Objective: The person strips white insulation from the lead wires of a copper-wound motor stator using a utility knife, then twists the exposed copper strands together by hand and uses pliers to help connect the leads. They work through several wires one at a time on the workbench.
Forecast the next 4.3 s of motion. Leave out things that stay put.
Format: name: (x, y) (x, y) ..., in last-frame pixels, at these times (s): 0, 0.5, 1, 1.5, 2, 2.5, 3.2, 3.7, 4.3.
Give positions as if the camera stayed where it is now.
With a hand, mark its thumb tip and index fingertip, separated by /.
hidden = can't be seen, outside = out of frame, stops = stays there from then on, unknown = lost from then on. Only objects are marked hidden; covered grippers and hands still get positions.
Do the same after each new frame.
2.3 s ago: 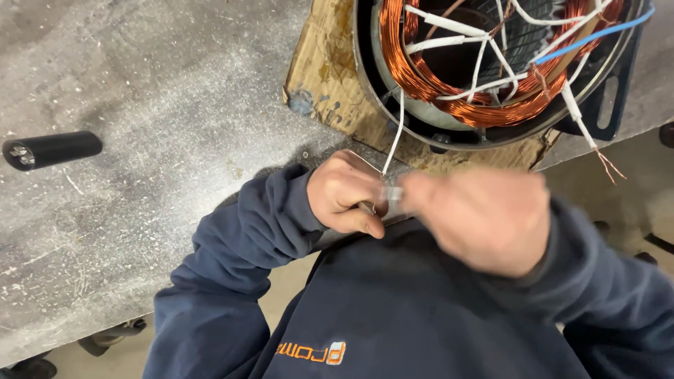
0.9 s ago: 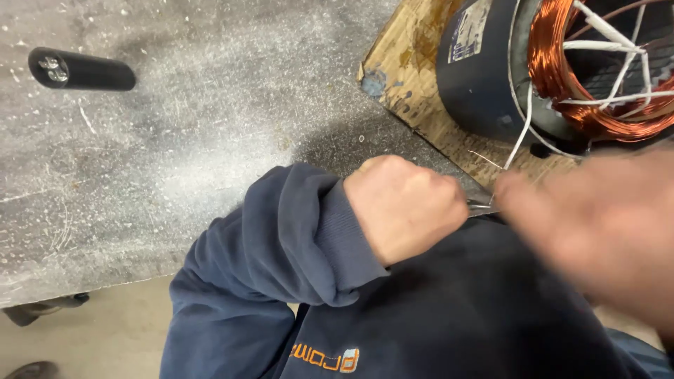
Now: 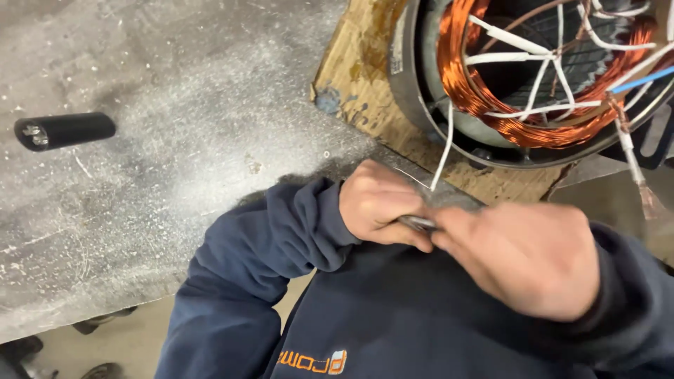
small silver pliers: (413, 221) (399, 217) (399, 216) (403, 205) (407, 206) (414, 207) (410, 204) stops
flat metal knife blade: hidden (432, 219) (469, 204) (444, 209) (452, 204) (462, 198) (451, 196) (444, 224) hidden
white-sleeved copper lead wire: (444, 158) (429, 161) (436, 160) (453, 149) stops
left hand: (428, 247)/(421, 213) (416, 254)/(412, 220) (423, 239)/(402, 214) (412, 218)/(393, 197) (417, 221)/(393, 197) (425, 221)/(394, 201) (422, 221)/(394, 198) (419, 242)/(390, 200) (421, 241)/(385, 200)
right hand: (440, 233)/(441, 210) (433, 222)/(444, 210) (448, 229)/(466, 191) (459, 223)/(461, 202) (471, 220)/(489, 211) (513, 241)/(513, 233) (501, 225)/(516, 225) (468, 258)/(492, 251) (462, 241)/(500, 242)

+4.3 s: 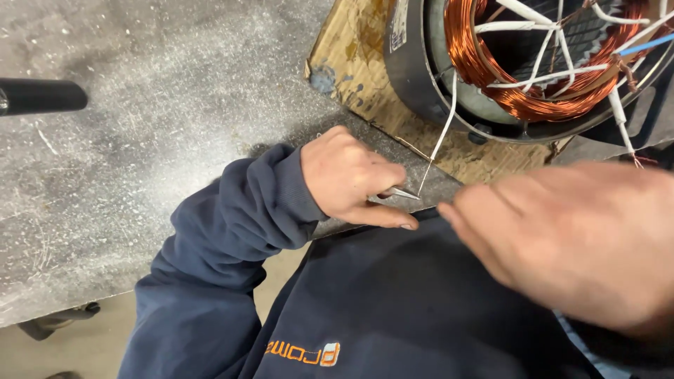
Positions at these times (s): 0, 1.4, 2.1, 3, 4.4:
small silver pliers: (394, 192) (388, 208) (387, 213) (390, 162) (384, 161)
flat metal knife blade: hidden (415, 184) (387, 202) hidden hidden
white-sleeved copper lead wire: (442, 135) (406, 150) (407, 156) (464, 88) (457, 48)
left hand: (408, 228)/(371, 188) (401, 242)/(382, 222) (397, 253)/(382, 230) (392, 183)/(356, 166) (385, 183)/(349, 162)
right hand: (451, 224)/(489, 224) (421, 189)/(427, 173) (404, 211)/(410, 192) (502, 182)/(420, 135) (448, 134)/(440, 120)

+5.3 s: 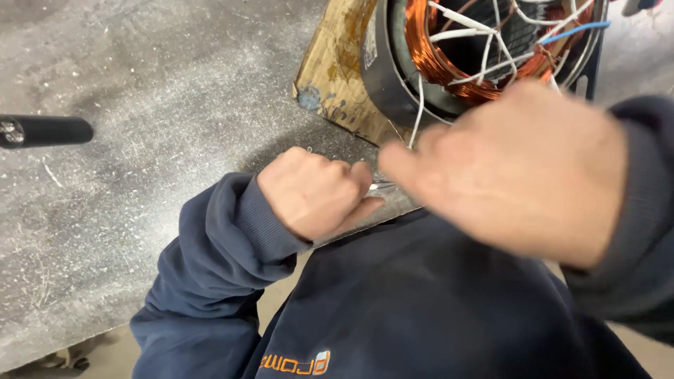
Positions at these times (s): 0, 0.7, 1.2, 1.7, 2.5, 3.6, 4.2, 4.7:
small silver pliers: (374, 186) (370, 189) (269, 188) (287, 126) stops
flat metal knife blade: hidden (409, 193) (475, 209) (491, 178) (483, 173) hidden (477, 198) (465, 215)
white-sleeved copper lead wire: (417, 122) (410, 127) (404, 187) (404, 187) (433, 148) (444, 161) (458, 140) (440, 160)
left hand: (378, 204)/(345, 187) (380, 211)/(341, 193) (302, 188)/(289, 181) (456, 173)/(446, 136) (451, 205)/(441, 210) (442, 213)/(428, 235) (448, 178)/(457, 163) (431, 185)/(463, 178)
right hand: (428, 194)/(409, 173) (485, 213)/(434, 182) (485, 219)/(485, 202) (498, 181)/(498, 167) (487, 175)/(487, 161) (491, 182)/(490, 154) (475, 219)/(463, 192) (444, 218)/(443, 194)

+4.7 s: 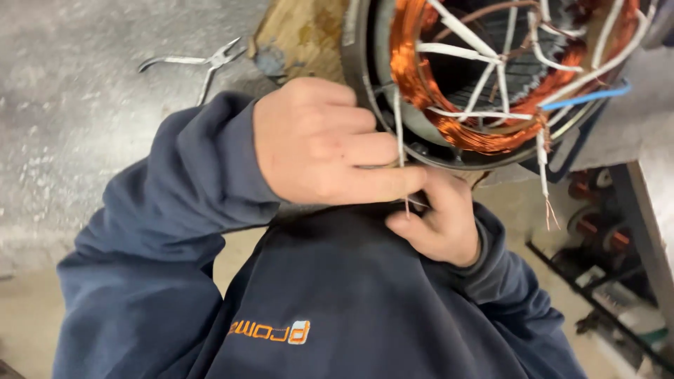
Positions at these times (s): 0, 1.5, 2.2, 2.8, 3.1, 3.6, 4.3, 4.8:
flat metal knife blade: (419, 205) hidden hidden hidden hidden (406, 236) (409, 202) (421, 289)
white-sleeved copper lead wire: (400, 142) (403, 142) (400, 143) (402, 145) (405, 142) (399, 140) (409, 126) (403, 128)
left hand: (380, 176)/(419, 174) (372, 182)/(389, 167) (368, 168)/(393, 160) (379, 170)/(396, 160) (379, 169)/(404, 158) (378, 168)/(394, 162) (373, 176)/(381, 167) (369, 167)/(379, 163)
right hand: (396, 205)/(400, 178) (374, 211)/(375, 197) (377, 207)/(377, 195) (391, 226)/(371, 184) (385, 209)/(380, 202) (397, 246)/(397, 219) (371, 189)/(418, 179) (383, 270)/(428, 255)

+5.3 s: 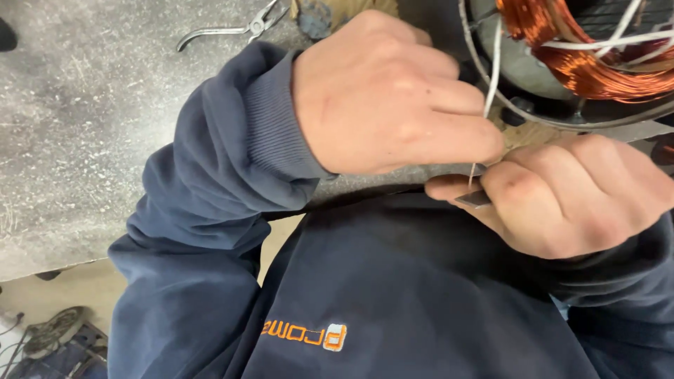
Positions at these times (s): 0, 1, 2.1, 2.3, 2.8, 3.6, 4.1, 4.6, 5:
flat metal knife blade: (475, 199) (483, 196) (490, 199) (488, 197) (512, 215) (469, 184) (471, 185) (488, 179) (480, 172)
white-sleeved copper lead wire: (491, 95) (491, 93) (487, 93) (483, 98) (482, 99) (470, 106) (472, 105) (470, 105) (475, 96)
left hand: (447, 136)/(461, 134) (448, 147)/(452, 137) (443, 144)/(453, 137) (456, 155)/(462, 141) (458, 155)/(472, 147) (456, 152)/(485, 136) (461, 157)/(484, 139) (456, 154)/(494, 140) (475, 153)/(500, 128)
right hand: (448, 169)/(511, 169) (452, 172)/(529, 176) (450, 176)/(522, 174) (447, 176)/(511, 169) (438, 208)/(507, 186) (415, 179)/(487, 167) (409, 185)/(486, 161) (429, 193)/(486, 161) (425, 185)/(478, 161)

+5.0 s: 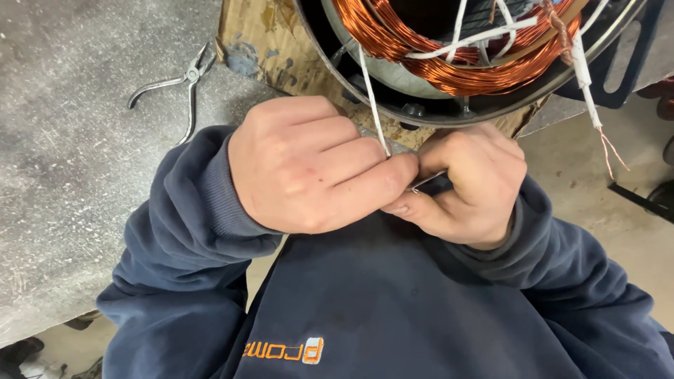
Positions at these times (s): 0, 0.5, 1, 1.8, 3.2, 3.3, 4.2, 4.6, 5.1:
flat metal knife blade: (430, 180) (437, 188) (430, 196) (447, 216) (403, 259) (426, 317) hidden hidden hidden
white-sleeved copper lead wire: (377, 123) (372, 127) (373, 129) (370, 135) (369, 120) (372, 123) (321, 173) (372, 161) (339, 147)
left hand: (393, 179)/(406, 153) (376, 175)/(403, 159) (377, 175)/(399, 160) (364, 184)/(405, 166) (370, 182)/(388, 179) (365, 176)/(394, 170) (351, 187)/(336, 181) (390, 170)/(409, 148) (387, 322)/(371, 362)
right hand: (375, 202)/(428, 168) (370, 225)/(431, 169) (369, 213)/(429, 183) (393, 219)/(455, 194) (405, 211)/(474, 214) (414, 258)/(478, 257) (461, 258)/(493, 235) (492, 205)/(529, 189) outside

